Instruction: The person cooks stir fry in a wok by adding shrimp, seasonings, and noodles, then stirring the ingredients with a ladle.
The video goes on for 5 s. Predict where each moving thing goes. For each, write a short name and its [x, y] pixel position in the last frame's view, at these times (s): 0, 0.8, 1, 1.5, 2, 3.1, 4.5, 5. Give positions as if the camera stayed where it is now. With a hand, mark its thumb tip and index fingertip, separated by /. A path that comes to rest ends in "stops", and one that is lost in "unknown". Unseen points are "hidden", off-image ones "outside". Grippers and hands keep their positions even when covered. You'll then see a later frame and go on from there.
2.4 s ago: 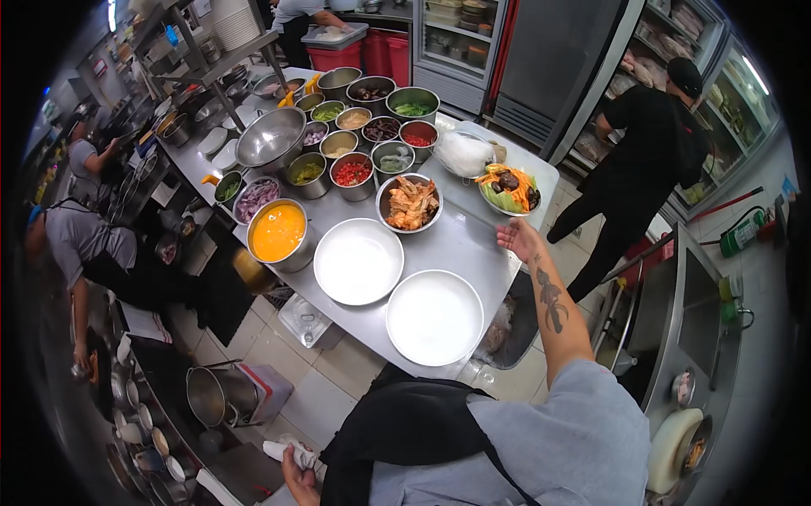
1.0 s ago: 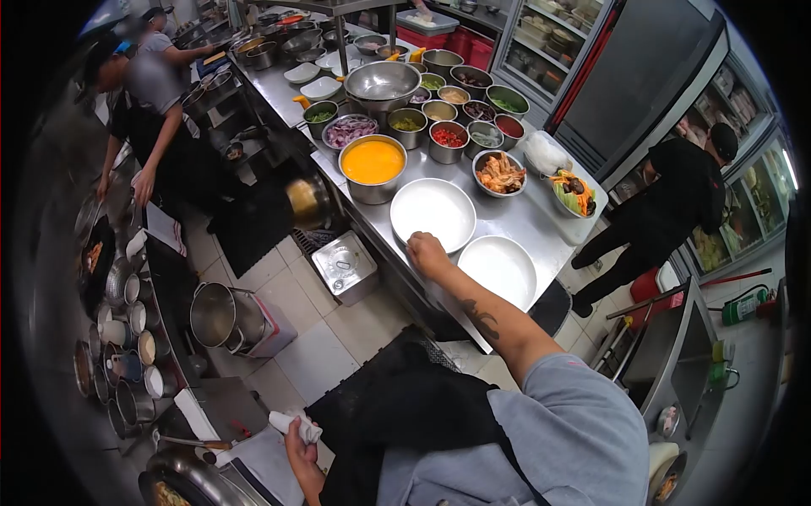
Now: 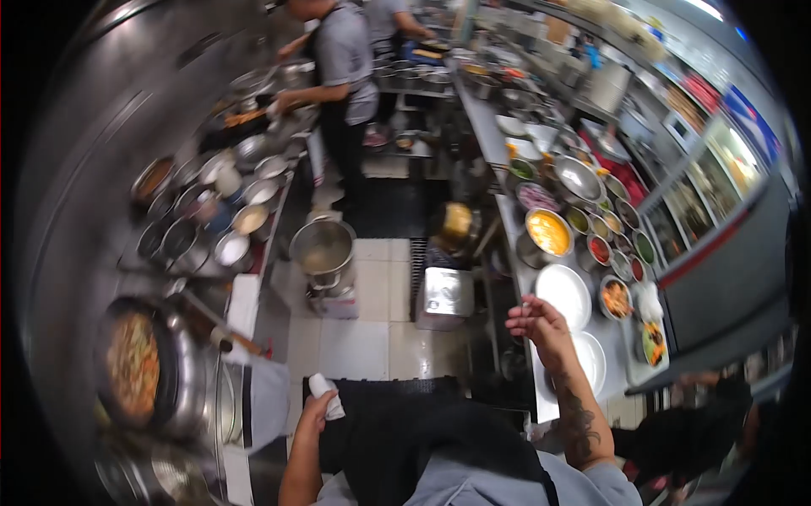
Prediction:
white cloth: [326, 396] [307, 445] [310, 451] [318, 469] [266, 501] [215, 465] [233, 495] [236, 492]
long metal ladle with wooden handle: [213, 319] [213, 319] [213, 319] [213, 319] [213, 319] [189, 296] [140, 337] [137, 368]
left hand: [334, 391]/[332, 390] [322, 443]/[326, 443] [328, 444]/[330, 444] [309, 464]/[314, 457] [262, 498]/[262, 486] [197, 480]/[206, 459] [217, 504]/[221, 488] [221, 503]/[225, 487]
right hand: [531, 322]/[524, 298] [350, 461]/[320, 460] [377, 474]/[346, 477] [360, 353]/[342, 348] [281, 372]/[273, 352] [225, 321]/[223, 318] [154, 343]/[157, 342] [156, 358]/[154, 356]

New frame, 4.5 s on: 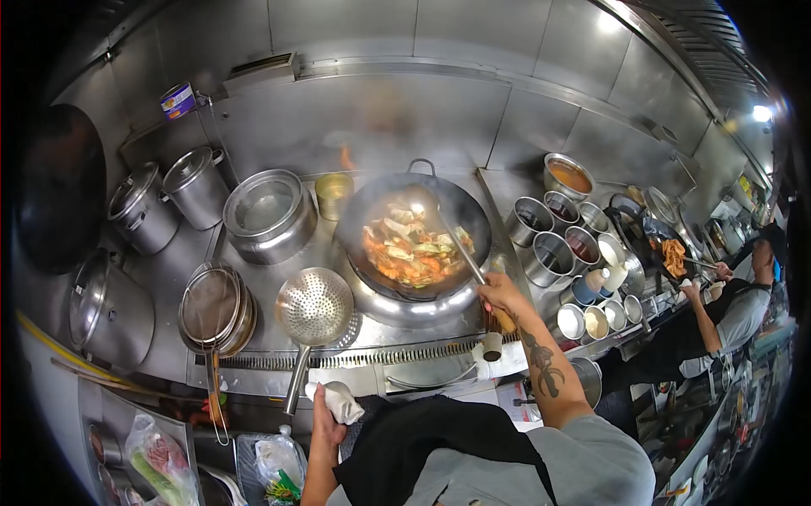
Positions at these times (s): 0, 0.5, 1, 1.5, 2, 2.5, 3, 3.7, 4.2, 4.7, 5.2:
white cloth: [337, 401] [343, 404] [339, 403] [368, 386] [345, 399] [354, 395] [361, 391] [362, 392] [364, 391] [352, 400] [346, 399]
long metal ladle with wooden handle: [463, 253] [428, 256] [504, 273] [489, 283] [467, 269] [440, 254] [467, 268] [505, 311] [493, 266] [487, 270] [465, 280]
left hand: [318, 385]/[338, 384] [321, 389]/[341, 387] [317, 386]/[339, 387] [346, 365]/[371, 366] [319, 382]/[345, 381] [326, 376]/[355, 376] [332, 372]/[361, 373] [335, 373]/[364, 375] [337, 371]/[365, 373] [324, 382]/[351, 382] [320, 382]/[346, 382]
right hand: [477, 287]/[478, 289] [464, 295]/[462, 288] [570, 326]/[564, 307] [535, 321]/[533, 311] [483, 307]/[484, 306] [451, 279]/[453, 275] [512, 312]/[506, 297] [566, 357]/[556, 335] [521, 320]/[523, 310] [488, 289]/[488, 290] [486, 303]/[482, 305]

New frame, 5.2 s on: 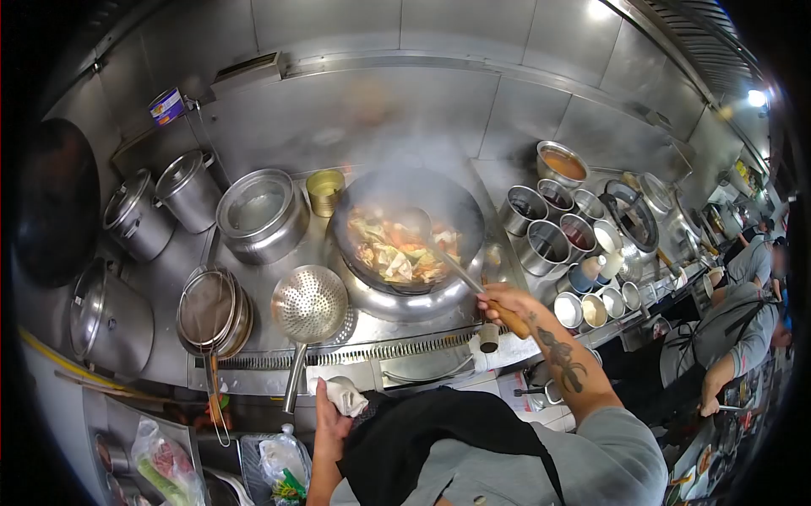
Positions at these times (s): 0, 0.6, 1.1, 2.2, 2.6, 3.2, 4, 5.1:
white cloth: [343, 396] [343, 396] [345, 394] [344, 403] [347, 400] [340, 399] [335, 404] [360, 389]
long metal ladle with wooden handle: [459, 272] [461, 258] [443, 274] [477, 259] [462, 258] [474, 261] [478, 309] [504, 270]
left hand: [316, 379]/[342, 378] [318, 379]/[343, 379] [319, 377]/[344, 376] [322, 385]/[344, 384] [323, 382]/[344, 382] [317, 381]/[338, 380] [315, 387]/[334, 389] [351, 373]/[359, 371]
right hand: [479, 295]/[475, 297] [486, 302]/[488, 289] [471, 312]/[468, 297] [495, 297]/[492, 288] [478, 295]/[475, 293] [484, 303]/[482, 301] [528, 359]/[517, 334] [521, 319]/[523, 300]

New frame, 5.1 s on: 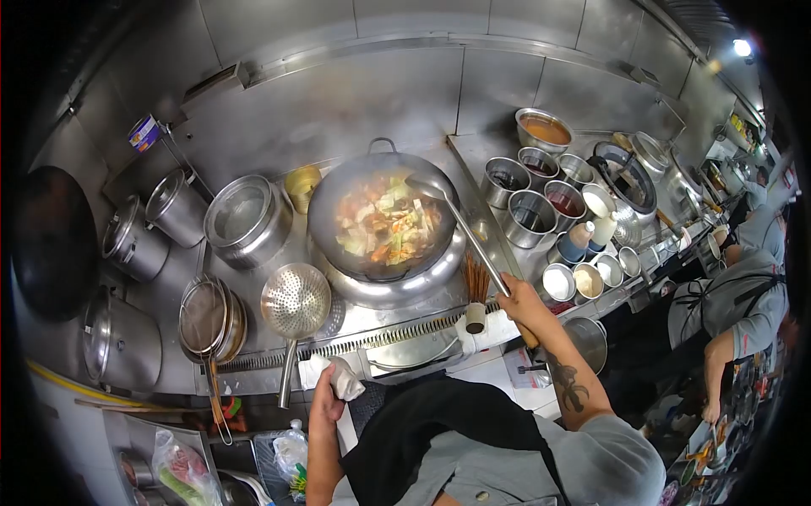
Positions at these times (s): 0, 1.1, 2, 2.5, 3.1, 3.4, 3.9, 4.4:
white cloth: [343, 379] [341, 363] hidden hidden hidden hidden hidden hidden
long metal ladle with wooden handle: [476, 247] [513, 297] [513, 297] [513, 297] hidden hidden hidden hidden
left hand: [332, 365]/[342, 362] [346, 366]/[336, 346] [469, 413]/[468, 402] outside unknown
right hand: [498, 297]/[500, 276] [455, 364]/[456, 363] [488, 501]/[490, 501] outside outside outside outside outside

